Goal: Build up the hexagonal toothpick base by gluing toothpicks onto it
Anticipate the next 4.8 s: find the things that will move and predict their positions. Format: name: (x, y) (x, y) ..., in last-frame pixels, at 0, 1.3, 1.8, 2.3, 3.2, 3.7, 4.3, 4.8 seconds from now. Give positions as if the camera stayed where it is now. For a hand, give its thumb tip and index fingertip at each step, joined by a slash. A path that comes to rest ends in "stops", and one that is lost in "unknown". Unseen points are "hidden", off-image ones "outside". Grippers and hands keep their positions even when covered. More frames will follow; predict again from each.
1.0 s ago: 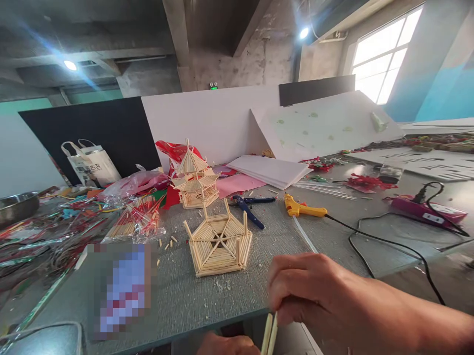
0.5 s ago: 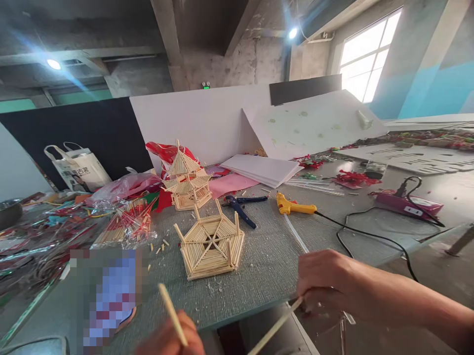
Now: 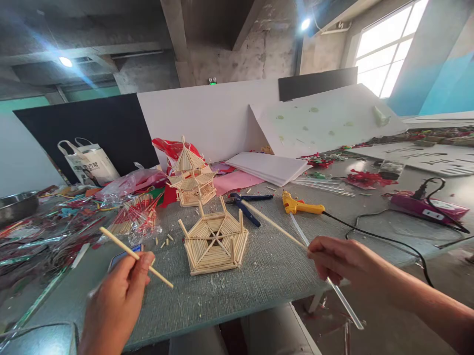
thin wooden stick: (137, 257) hidden (279, 289) (269, 196) (244, 224) (270, 245) (249, 252) (246, 251)
right hand: (310, 255)/(314, 267) (269, 352)/outside (288, 285)/(288, 288) (281, 216)/(283, 222) (248, 240)/(253, 246) (292, 239)/(294, 247) (275, 241)/(278, 250) (271, 242)/(271, 250)

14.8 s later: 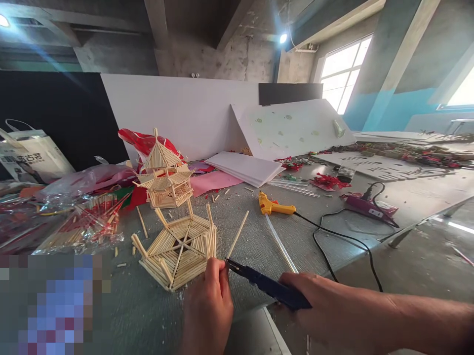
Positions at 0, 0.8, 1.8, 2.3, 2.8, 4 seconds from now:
thin wooden stick: (228, 256) (227, 254) (230, 257) (224, 256) (222, 246) (184, 239)
blue-handled cutters: (270, 285) (271, 283) (271, 285) (267, 271) (265, 251) (222, 203)
left hand: (224, 268)/(226, 273) (224, 265)/(223, 278) (220, 280)/(227, 273) (220, 267)/(226, 265) (222, 246)/(225, 251) (189, 233)/(188, 236)
right hand: (306, 323)/(292, 314) (303, 315)/(292, 310) (312, 327)/(298, 320) (299, 304)/(291, 299) (272, 269)/(288, 271) (216, 212)/(223, 205)

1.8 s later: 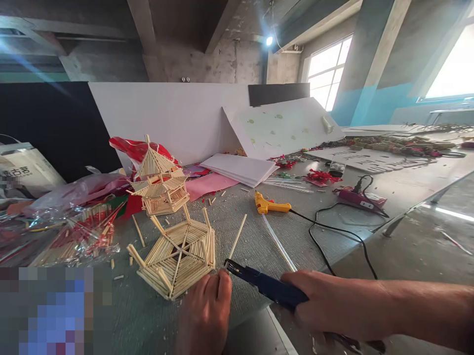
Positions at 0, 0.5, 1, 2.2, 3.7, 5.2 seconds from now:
thin wooden stick: (228, 260) (222, 259) (221, 249) (181, 246) (185, 280) (188, 271)
blue-handled cutters: (270, 285) (266, 271) (262, 251) (218, 206) (220, 209) (220, 209)
left hand: (219, 285)/(226, 276) (219, 270)/(225, 268) (220, 249)/(224, 254) (185, 239)/(185, 242) (162, 292)/(159, 284) (179, 287)/(188, 286)
right hand: (312, 324)/(298, 318) (298, 301)/(290, 297) (270, 268)/(287, 269) (213, 215)/(220, 207) (207, 274)/(206, 278) (202, 274)/(203, 277)

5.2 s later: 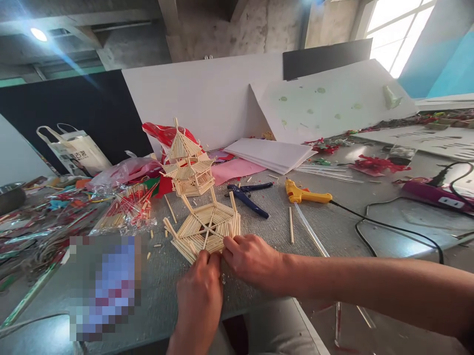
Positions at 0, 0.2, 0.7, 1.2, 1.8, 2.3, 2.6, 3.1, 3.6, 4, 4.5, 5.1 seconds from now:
thin wooden stick: (217, 252) (223, 253) (225, 252) (225, 249) (217, 252) (210, 263) (213, 261) (207, 261) (205, 256) (206, 258) (219, 252) (218, 253)
left hand: (209, 265)/(217, 266) (209, 264)/(217, 262) (209, 262)/(217, 262) (215, 267)/(226, 254) (211, 268)/(219, 263) (182, 275)/(182, 268) (186, 260)/(186, 257) (192, 261)/(189, 256) (208, 258)/(205, 251) (206, 254)/(206, 257) stops
right hand: (230, 257)/(232, 260) (236, 251)/(235, 254) (242, 242)/(232, 237) (242, 240)/(233, 234) (231, 257)/(235, 263) (225, 268)/(226, 271) (234, 269)/(234, 271) (224, 260)/(222, 261) (222, 259)/(220, 260) (222, 259)/(221, 259) (246, 239)/(238, 236) (235, 245)/(236, 244)

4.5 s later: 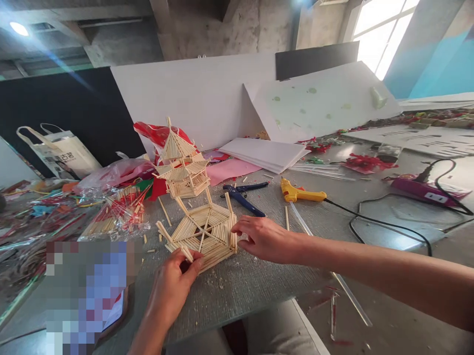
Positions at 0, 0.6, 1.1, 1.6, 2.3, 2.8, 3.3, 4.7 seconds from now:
thin wooden stick: (216, 254) (215, 255) (214, 255) (209, 261) (208, 259) (211, 258) (220, 255) (276, 254)
left hand: (202, 258)/(201, 260) (201, 257)/(199, 260) (202, 257)/(200, 260) (202, 257)/(199, 258) (195, 256)/(193, 247) (200, 271)/(205, 253) (203, 261)/(206, 262) (269, 262)/(264, 266)
right hand: (244, 239)/(235, 237) (232, 247)/(233, 245) (233, 246)/(233, 240) (227, 258)/(224, 258) (226, 256)/(225, 259) (224, 256)/(224, 258) (238, 232)/(235, 228) (304, 200)/(301, 198)

